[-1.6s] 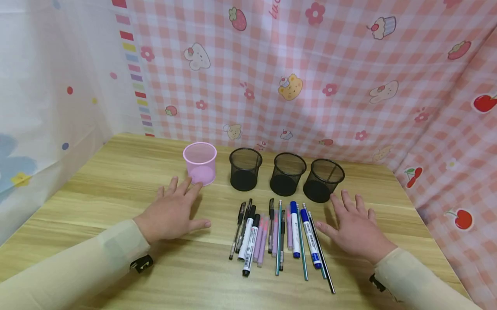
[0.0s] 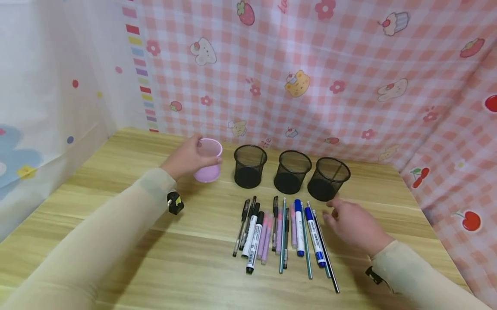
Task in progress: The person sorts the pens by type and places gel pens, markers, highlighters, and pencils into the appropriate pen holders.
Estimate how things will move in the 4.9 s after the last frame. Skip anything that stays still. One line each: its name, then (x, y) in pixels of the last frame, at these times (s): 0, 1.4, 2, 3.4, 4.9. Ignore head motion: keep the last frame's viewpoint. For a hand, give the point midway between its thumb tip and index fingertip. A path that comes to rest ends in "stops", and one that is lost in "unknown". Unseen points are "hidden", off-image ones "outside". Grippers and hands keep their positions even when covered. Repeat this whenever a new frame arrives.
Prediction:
black pencil with white eraser: (325, 251) (328, 251) (329, 252) (314, 165) (241, 141)
right hand: (321, 209) (315, 211) (313, 215) (339, 145) (262, 132)

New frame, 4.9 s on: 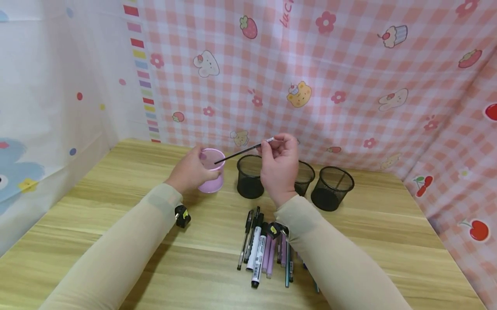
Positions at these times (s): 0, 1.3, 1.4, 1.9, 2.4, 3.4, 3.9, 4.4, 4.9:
black pencil with white eraser: (244, 151) (231, 159) (230, 159) (222, 164) (215, 167) stops
right hand: (265, 141) (251, 149) (250, 149) (244, 153) (241, 157) (294, 179) (306, 207) (307, 209) (308, 213)

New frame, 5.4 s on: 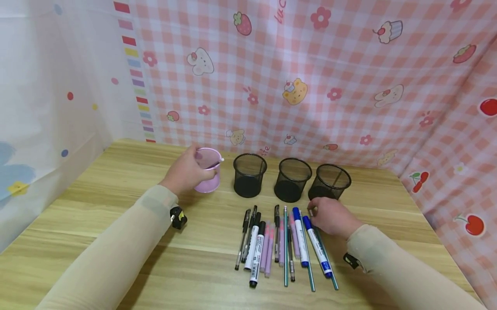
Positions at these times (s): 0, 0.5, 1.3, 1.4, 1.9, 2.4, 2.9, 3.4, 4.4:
teal pencil with white eraser: (325, 251) (330, 251) (333, 247) (333, 243) (325, 212) (302, 173) (272, 153) (251, 151) (242, 152)
right hand: (306, 213) (307, 214) (312, 209) (313, 204) (321, 175) (320, 150) (295, 138) (274, 138) (264, 139)

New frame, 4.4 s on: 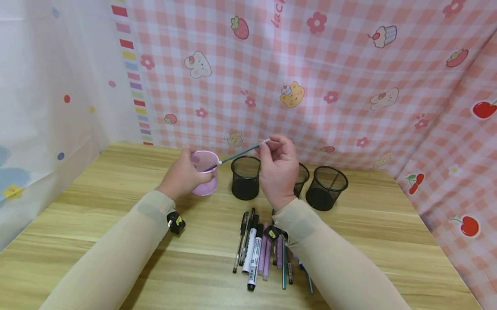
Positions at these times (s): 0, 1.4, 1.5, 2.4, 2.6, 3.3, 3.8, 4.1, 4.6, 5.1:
teal pencil with white eraser: (240, 154) (220, 163) (220, 163) (214, 166) (208, 169) stops
teal pencil with white eraser: (308, 279) (308, 279) (308, 279) (308, 279) (308, 279) (308, 279) (308, 279) (308, 279) (308, 279) (309, 253)
right hand: (262, 141) (241, 155) (240, 156) (234, 161) (234, 161) (257, 160) (276, 179) (287, 194) (296, 213) (295, 214)

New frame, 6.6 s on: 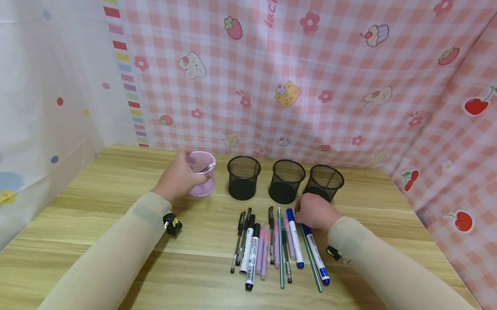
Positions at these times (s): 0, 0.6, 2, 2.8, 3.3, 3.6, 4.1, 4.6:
teal pencil with white eraser: (309, 252) (311, 252) (310, 233) (302, 208) (284, 180) (272, 170) (254, 154) (240, 152)
right hand: (293, 214) (293, 213) (298, 191) (307, 172) (303, 155) (295, 150) (279, 142) (266, 142)

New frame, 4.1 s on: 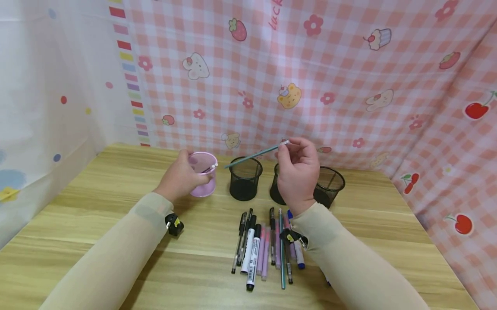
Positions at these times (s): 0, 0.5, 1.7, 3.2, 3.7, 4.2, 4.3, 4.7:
teal pencil with white eraser: (256, 155) (243, 153) (226, 160) (209, 168) stops
right hand: (281, 143) (269, 142) (248, 150) (231, 161) (248, 163) (267, 192) (270, 197) (274, 203)

